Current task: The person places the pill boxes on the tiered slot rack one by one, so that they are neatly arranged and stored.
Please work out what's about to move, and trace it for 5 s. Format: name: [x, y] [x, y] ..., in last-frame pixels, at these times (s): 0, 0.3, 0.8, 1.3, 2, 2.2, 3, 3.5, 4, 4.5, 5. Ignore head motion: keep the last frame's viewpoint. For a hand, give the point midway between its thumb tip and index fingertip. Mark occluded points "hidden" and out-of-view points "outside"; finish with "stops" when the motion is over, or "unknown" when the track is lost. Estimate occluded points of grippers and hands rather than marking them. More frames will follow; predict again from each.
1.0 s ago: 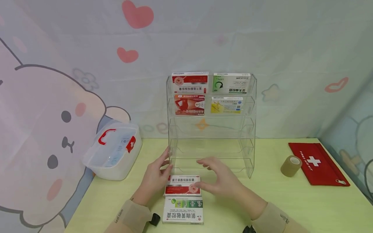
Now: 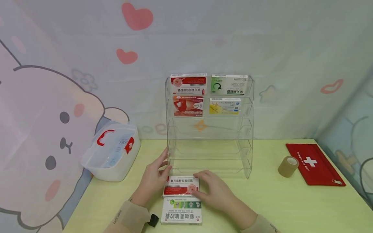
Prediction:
red and white pill box: [181, 186] [181, 186] [181, 187] [180, 189] [182, 188] [186, 187] [197, 152] [199, 120] [193, 122] [189, 126] [188, 126]
right hand: [190, 179] [192, 180] [192, 181] [192, 182] [193, 179] [196, 177] [208, 150] [210, 120] [204, 119] [199, 123] [198, 124]

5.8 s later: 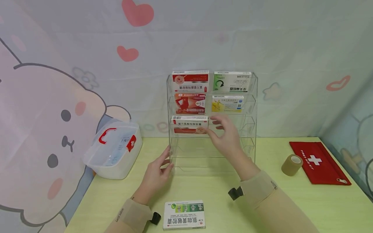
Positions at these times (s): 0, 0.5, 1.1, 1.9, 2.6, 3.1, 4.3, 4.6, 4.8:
green and white pill box: [184, 215] [184, 215] [184, 215] [184, 215] [184, 212] [189, 205] [224, 146] [235, 123] [238, 115]
right hand: [204, 124] [202, 148] [196, 176] [192, 200] [193, 200] [195, 194] [234, 142] [244, 122] [246, 115]

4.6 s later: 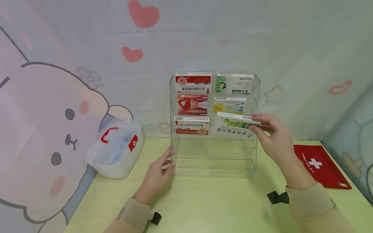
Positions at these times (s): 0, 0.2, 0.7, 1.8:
green and white pill box: [237, 125] [240, 116] [236, 117] [230, 126]
right hand: [245, 124] [247, 116] [241, 115] [237, 124]

